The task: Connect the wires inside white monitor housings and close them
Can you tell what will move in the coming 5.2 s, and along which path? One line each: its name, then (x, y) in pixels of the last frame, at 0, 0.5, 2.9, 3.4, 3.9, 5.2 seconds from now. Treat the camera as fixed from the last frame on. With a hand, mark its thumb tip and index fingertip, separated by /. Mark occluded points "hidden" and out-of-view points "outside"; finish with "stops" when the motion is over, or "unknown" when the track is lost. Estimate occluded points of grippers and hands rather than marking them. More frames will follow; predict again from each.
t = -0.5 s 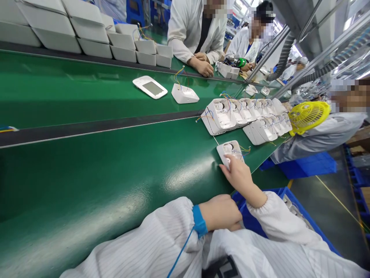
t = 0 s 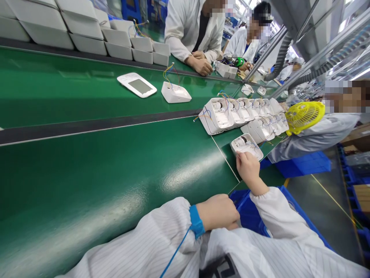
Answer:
white housing base with wires: (247, 148) (242, 136) stops
white housing base with wires: (176, 93) (176, 93) (169, 153) (165, 155) (164, 155) (180, 168)
white front cover with display: (137, 85) (137, 85) (137, 85) (54, 82) (110, 80) (149, 146)
left hand: (236, 226)/(228, 222) (234, 219)/(229, 222) (190, 158)/(185, 164) (105, 88)/(69, 65) (127, 109)/(102, 79) (158, 162)/(153, 137)
right hand: (238, 155)/(237, 155) (239, 141)/(239, 138) (173, 136)/(166, 136) (170, 135)/(165, 135) (170, 133)/(165, 135) (170, 143)/(159, 148)

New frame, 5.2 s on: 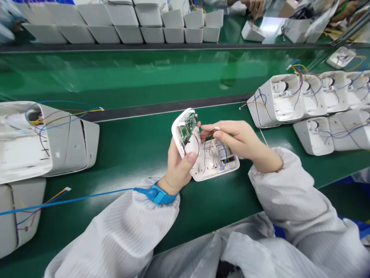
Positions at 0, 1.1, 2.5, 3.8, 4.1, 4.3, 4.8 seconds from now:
white front cover with display: (187, 135) (199, 144) (201, 147) (204, 147) (211, 136) (210, 136) (204, 135)
left hand: (195, 154)/(193, 125) (194, 156)/(204, 147) (202, 159)/(205, 144) (201, 160)/(209, 143) (147, 138)/(183, 125) (199, 152)/(194, 124) (212, 167)/(193, 119)
right hand: (210, 134)/(198, 138) (209, 132)/(209, 138) (206, 143)/(210, 147) (203, 145)/(203, 121) (214, 139)/(213, 137) (206, 147)/(204, 155) (216, 132)/(212, 121)

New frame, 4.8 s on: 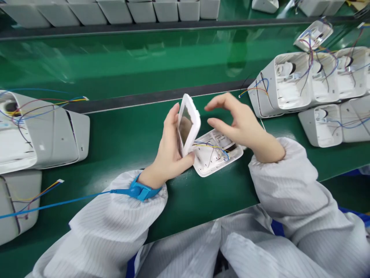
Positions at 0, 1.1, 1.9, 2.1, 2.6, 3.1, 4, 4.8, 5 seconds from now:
white front cover with display: (188, 126) (180, 134) (179, 131) (181, 130) (182, 131) (184, 130) (183, 127) (192, 132) (200, 137)
left hand: (204, 160)/(182, 108) (193, 170)/(191, 123) (188, 164)/(191, 124) (189, 163)/(192, 123) (188, 161)/(192, 122) (190, 163)/(196, 127) (189, 159)/(195, 128) (201, 165)/(199, 124) (211, 170)/(202, 121)
right hand: (209, 122)/(205, 110) (196, 137)/(198, 137) (197, 135)/(194, 137) (197, 135)/(195, 138) (198, 136)/(193, 138) (198, 135)/(196, 140) (195, 142)/(202, 144) (205, 146)/(202, 150) (205, 139)/(205, 144)

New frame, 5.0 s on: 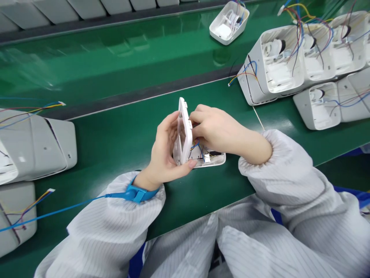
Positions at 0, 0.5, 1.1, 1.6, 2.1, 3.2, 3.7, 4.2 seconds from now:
white housing base with wires: (201, 151) (203, 150) (205, 150) (184, 132) (185, 131) (181, 127) (169, 116) (167, 112)
white front cover with display: (183, 132) (201, 148) (204, 148) (188, 140) (190, 142) (186, 134) (168, 113) (167, 109)
left hand: (199, 165)/(183, 115) (199, 169)/(209, 134) (206, 170)/(205, 130) (177, 130)/(179, 123) (179, 134)/(184, 124) (170, 126)/(178, 121) (128, 118)/(146, 107) (133, 120)/(151, 108)
right hand: (194, 133)/(195, 139) (201, 138)/(203, 139) (182, 114)/(183, 114) (183, 111)/(184, 103) (182, 112)/(185, 101) (181, 113)/(188, 111) (174, 138)/(178, 122) (177, 133)/(182, 121)

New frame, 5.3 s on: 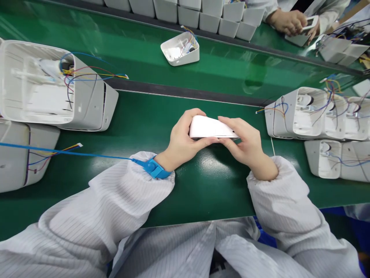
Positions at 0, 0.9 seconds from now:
white housing base with wires: (212, 127) (231, 108)
white front cover with display: (213, 137) (232, 104)
left hand: (221, 138)/(206, 116) (208, 125)/(206, 114)
right hand: (219, 138)/(216, 119) (247, 104)/(238, 115)

